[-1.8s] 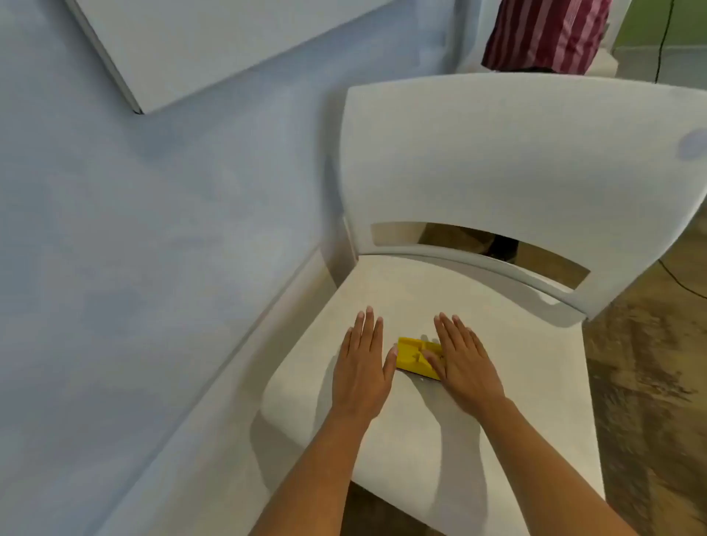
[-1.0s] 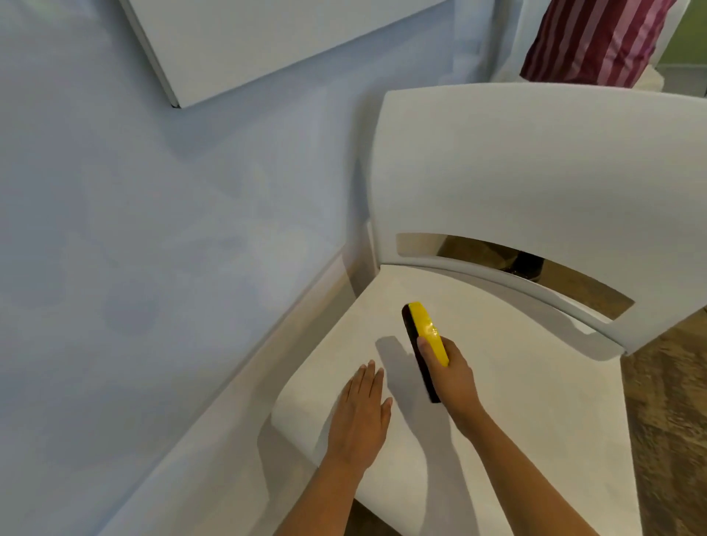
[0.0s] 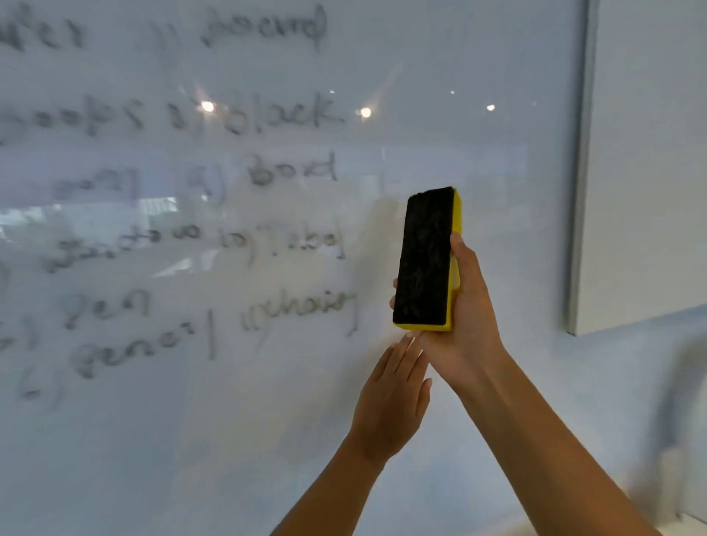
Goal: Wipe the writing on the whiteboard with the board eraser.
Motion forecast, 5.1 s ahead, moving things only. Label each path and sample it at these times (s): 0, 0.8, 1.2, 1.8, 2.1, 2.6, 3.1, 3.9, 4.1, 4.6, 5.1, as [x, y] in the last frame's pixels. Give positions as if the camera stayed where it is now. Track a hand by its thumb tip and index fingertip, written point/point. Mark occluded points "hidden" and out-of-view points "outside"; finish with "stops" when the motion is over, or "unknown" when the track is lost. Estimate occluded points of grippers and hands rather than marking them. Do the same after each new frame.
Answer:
yellow board eraser: [428, 260] [365, 34] [329, 81] [347, 85] [326, 37] [328, 64] [342, 37] [277, 84] outside outside [193, 14]
left hand: [431, 379]/[425, 362] [162, 157]/[143, 106] [157, 97]/[126, 43] [164, 103]/[133, 47] [163, 104]/[133, 48] [162, 103]/[131, 46] [163, 103]/[132, 47] [146, 97]/[123, 42] [66, 75]/[38, 20] outside outside
right hand: [448, 240]/[418, 238] [350, 42]/[398, 24] [320, 104]/[343, 47] [335, 106]/[360, 62] [312, 72]/[343, 24] [317, 88]/[346, 36] [321, 67]/[359, 17] [278, 91]/[301, 27] [278, 3]/outside [237, 20]/outside [190, 34]/outside

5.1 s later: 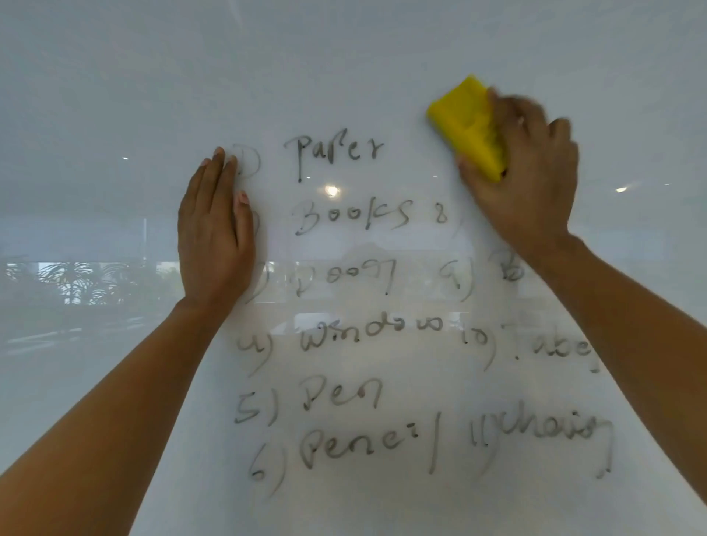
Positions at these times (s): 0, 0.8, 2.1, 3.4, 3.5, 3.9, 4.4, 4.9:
yellow board eraser: [473, 127] [361, 108] [250, 185] [222, 266] [251, 258] [241, 275] [286, 191] [394, 189]
left hand: [232, 192]/[221, 155] [196, 214]/[178, 176] [186, 223]/[171, 185] [166, 272]/[147, 234] stops
right hand: [466, 143]/[505, 82] [354, 153]/[376, 90] [265, 206]/[258, 141] [242, 282]/[222, 225] [268, 271]/[248, 214] [258, 296]/[243, 234] [289, 237]/[293, 174] [392, 211]/[413, 158]

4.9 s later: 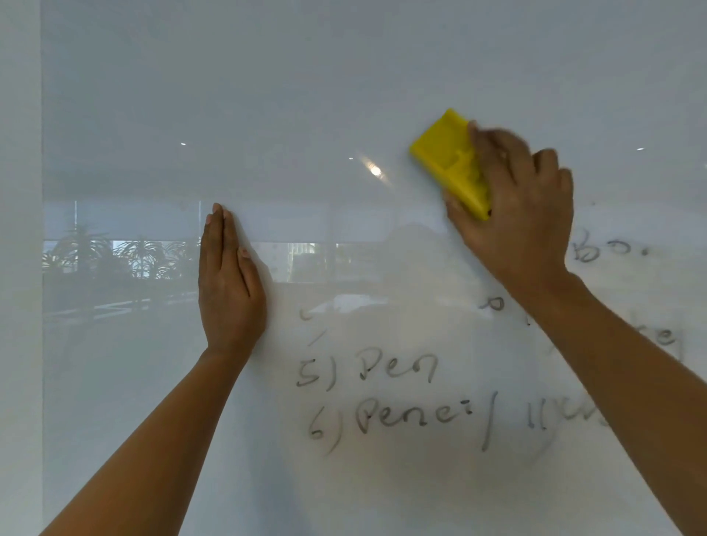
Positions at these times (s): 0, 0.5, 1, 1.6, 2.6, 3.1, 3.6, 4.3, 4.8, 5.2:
yellow board eraser: [458, 164] [436, 300] [435, 332] [511, 268] [654, 261] [580, 319] outside [653, 316] [509, 455] outside
left hand: [235, 250]/[219, 213] [238, 249]/[218, 211] [330, 212]/[317, 171] [425, 198]/[418, 155] [418, 210]/[417, 166] stops
right hand: [455, 187]/[480, 130] [462, 292]/[461, 240] [440, 350]/[438, 299] [503, 290]/[540, 242] [636, 278]/[702, 237] [543, 342]/[600, 308] outside [644, 325]/outside [516, 475]/[523, 427] outside

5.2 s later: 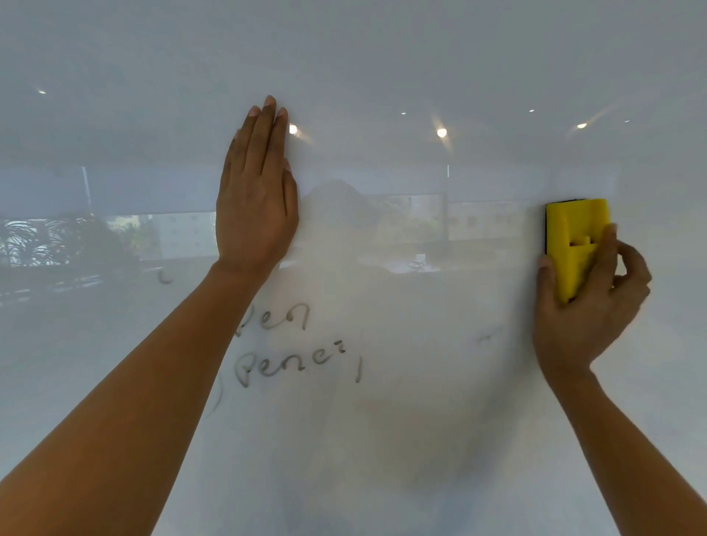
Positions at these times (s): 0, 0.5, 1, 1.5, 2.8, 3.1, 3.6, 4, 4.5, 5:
yellow board eraser: [578, 248] [417, 430] [449, 336] [515, 233] [326, 395] [343, 262] [297, 296] [205, 280] [208, 182] [180, 317]
left hand: [272, 158]/[269, 111] [272, 159]/[269, 111] [273, 158]/[268, 110] [271, 159]/[268, 110] [271, 160]/[270, 114] [269, 159]/[271, 112] [146, 197]/[142, 149] [96, 238]/[86, 189] [93, 242]/[84, 193] [65, 292]/[58, 238]
right hand: [555, 256]/[618, 231] [438, 427]/[434, 383] [446, 353]/[473, 315] [495, 245]/[543, 206] [347, 405]/[319, 370] [334, 298]/[350, 247] [311, 315]/[302, 264] [229, 299]/[209, 243] [220, 211]/[223, 147] [207, 326]/[176, 276]

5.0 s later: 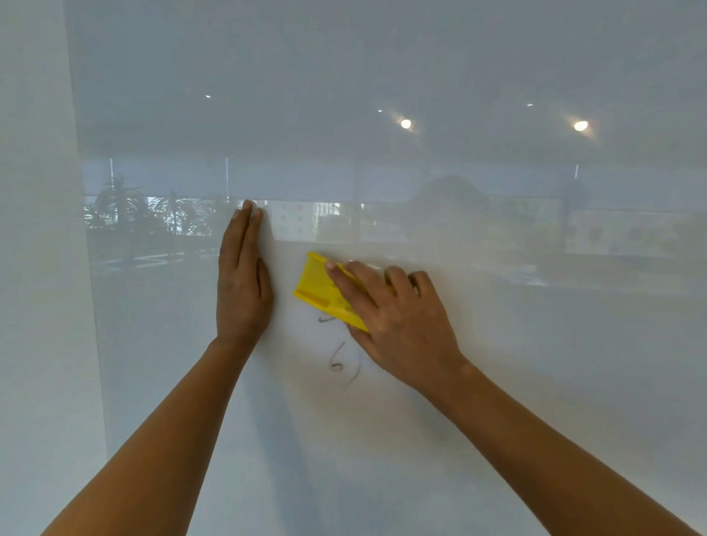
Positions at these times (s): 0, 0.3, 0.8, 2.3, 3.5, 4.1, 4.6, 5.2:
yellow board eraser: [337, 292] [347, 160] [366, 257] [342, 455] [249, 215] [308, 511] [501, 475] outside
left hand: [250, 256]/[250, 211] [249, 256]/[249, 214] [242, 261]/[246, 217] [240, 264]/[246, 218] [183, 257]/[181, 227] [254, 247]/[258, 214] [340, 244]/[340, 205] [407, 228]/[408, 186]
right hand: [355, 304]/[341, 254] [346, 209]/[358, 142] [376, 279]/[380, 222] [357, 457]/[328, 440] [268, 239]/[245, 194] [325, 515]/[298, 514] [532, 483]/[495, 458] outside

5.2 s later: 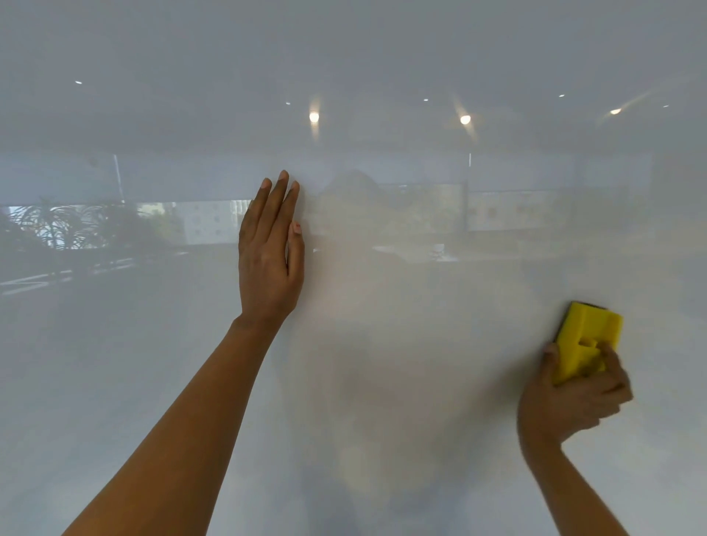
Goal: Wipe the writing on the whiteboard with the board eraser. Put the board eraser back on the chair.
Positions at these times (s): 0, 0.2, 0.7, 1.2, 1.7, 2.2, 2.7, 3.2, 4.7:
yellow board eraser: [585, 344] [507, 325] [488, 125] [572, 77] [620, 234] [473, 375] [615, 492] outside outside
left hand: [290, 221]/[288, 183] [317, 216]/[317, 178] [326, 216]/[325, 179] [324, 218]/[320, 179] [324, 219]/[319, 181] [433, 322]/[424, 275] [642, 522]/[627, 461] outside outside
right hand: [554, 343]/[605, 349] [488, 339]/[526, 319] [460, 155]/[515, 106] [542, 93]/[623, 50] [584, 244]/[656, 240] [476, 404]/[490, 350] [633, 531]/[631, 459] outside outside

